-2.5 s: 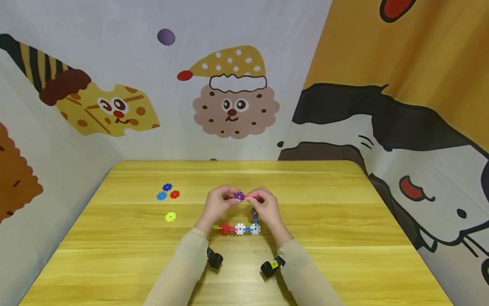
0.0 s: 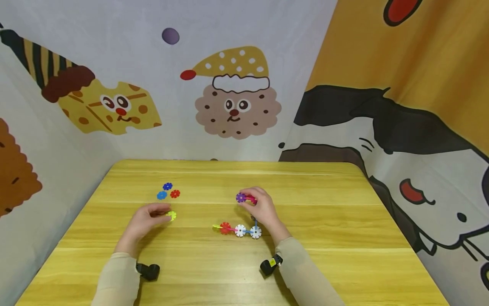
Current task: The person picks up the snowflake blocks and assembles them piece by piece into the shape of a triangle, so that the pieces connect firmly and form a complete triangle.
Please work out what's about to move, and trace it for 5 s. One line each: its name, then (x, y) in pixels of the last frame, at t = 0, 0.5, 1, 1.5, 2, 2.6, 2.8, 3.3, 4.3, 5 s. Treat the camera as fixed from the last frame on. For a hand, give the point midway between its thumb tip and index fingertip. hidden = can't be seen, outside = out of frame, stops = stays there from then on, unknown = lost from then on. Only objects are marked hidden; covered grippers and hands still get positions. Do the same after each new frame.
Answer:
multicolored snowflake block assembly: (245, 225) (245, 225) (245, 225) (243, 226) (234, 227) (234, 227) (233, 228) (235, 228) (238, 230) (239, 230)
yellow snowflake block: (171, 216) (171, 216) (171, 217) (170, 216) (174, 214) (216, 197) (226, 194) (232, 194) (234, 197) (236, 197)
left hand: (171, 213) (171, 216) (171, 219) (170, 218) (174, 213) (215, 195) (225, 193) (231, 192) (234, 196) (235, 196)

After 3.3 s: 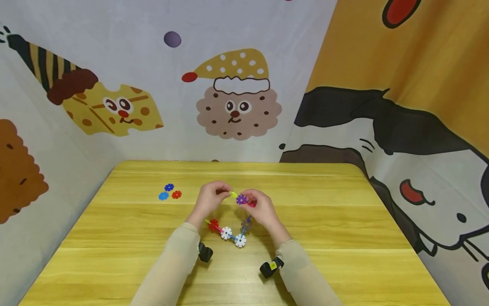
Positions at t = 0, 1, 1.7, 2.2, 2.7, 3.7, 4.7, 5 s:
purple snowflake block: (241, 200) (241, 201) (242, 201) (245, 201) (244, 206) (250, 207) stops
yellow snowflake block: (233, 195) (235, 197) (236, 198) (238, 199) (237, 199) (246, 199) stops
left hand: (232, 192) (235, 196) (236, 196) (238, 197) (234, 195) (167, 190) (164, 201) (167, 201)

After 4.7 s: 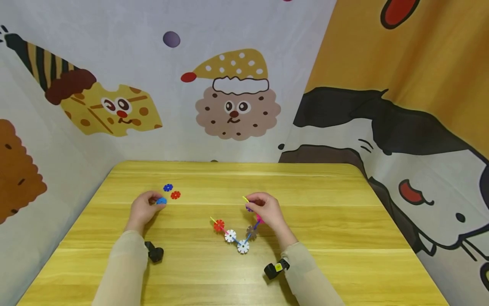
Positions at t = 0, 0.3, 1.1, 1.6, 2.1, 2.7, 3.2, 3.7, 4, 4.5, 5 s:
light blue snowflake block: (161, 201) (164, 201) (211, 197) (235, 195) (237, 197) (241, 197) (241, 198) (245, 198) (246, 198) stops
left hand: (163, 202) (166, 202) (211, 198) (236, 194) (238, 195) (239, 194) (238, 195) (220, 193) (194, 190) (177, 191) (177, 196)

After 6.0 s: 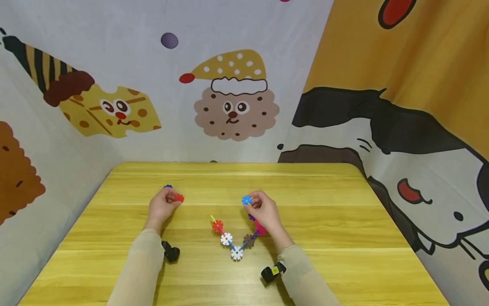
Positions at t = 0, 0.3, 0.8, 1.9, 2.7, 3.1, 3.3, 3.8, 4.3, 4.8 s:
multicolored snowflake block assembly: (238, 236) (239, 237) (239, 238) (250, 238) (248, 239) (246, 238) (246, 238) stops
red snowflake block: (179, 198) (189, 199) (226, 193) (239, 194) (239, 195) (240, 195) (240, 195) (243, 195) stops
left hand: (179, 199) (188, 197) (226, 191) (239, 191) (240, 192) (240, 192) (239, 192) (218, 187) (183, 187) (172, 189)

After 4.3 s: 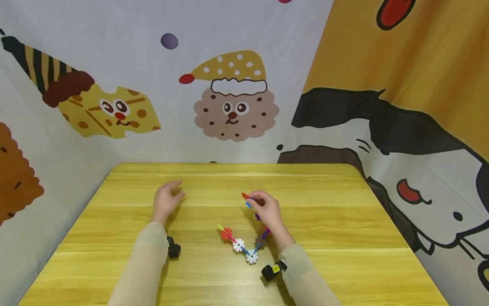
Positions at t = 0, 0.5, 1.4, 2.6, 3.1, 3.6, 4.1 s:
dark blue snowflake block: (167, 189) (168, 189) (174, 197) (228, 187) (239, 185) stops
left hand: (183, 188) (172, 190) (174, 197) (229, 187) (241, 183) (243, 185) (243, 187)

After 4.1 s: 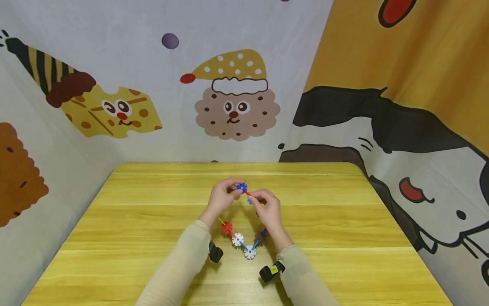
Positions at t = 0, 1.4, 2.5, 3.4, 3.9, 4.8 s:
multicolored snowflake block assembly: (248, 235) (248, 234) (247, 228) (251, 229) (249, 229) (246, 225)
left hand: (244, 187) (228, 216) (237, 204) (243, 207) (243, 205) (242, 203)
right hand: (251, 197) (255, 196) (245, 190) (243, 192) (242, 192) (258, 218)

